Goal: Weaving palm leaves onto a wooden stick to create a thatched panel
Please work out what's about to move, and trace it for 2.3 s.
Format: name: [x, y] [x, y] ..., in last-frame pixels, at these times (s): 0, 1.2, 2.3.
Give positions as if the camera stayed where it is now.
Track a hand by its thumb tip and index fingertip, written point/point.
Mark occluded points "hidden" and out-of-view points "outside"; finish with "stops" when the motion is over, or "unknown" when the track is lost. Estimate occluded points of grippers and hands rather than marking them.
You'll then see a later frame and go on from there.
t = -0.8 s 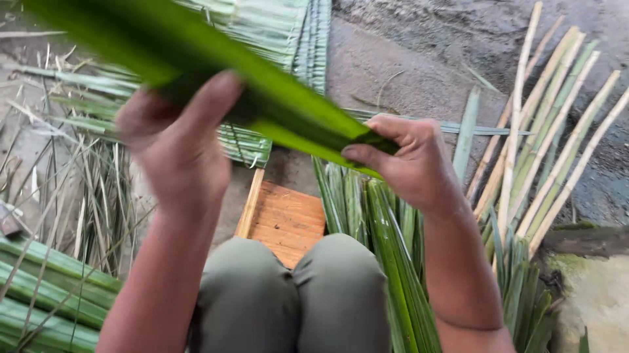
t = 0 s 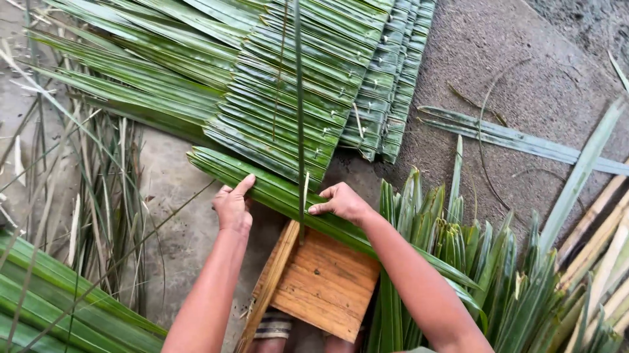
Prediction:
left hand: [252, 176]/[241, 178] [294, 196]/[285, 194] [294, 198]/[285, 198]

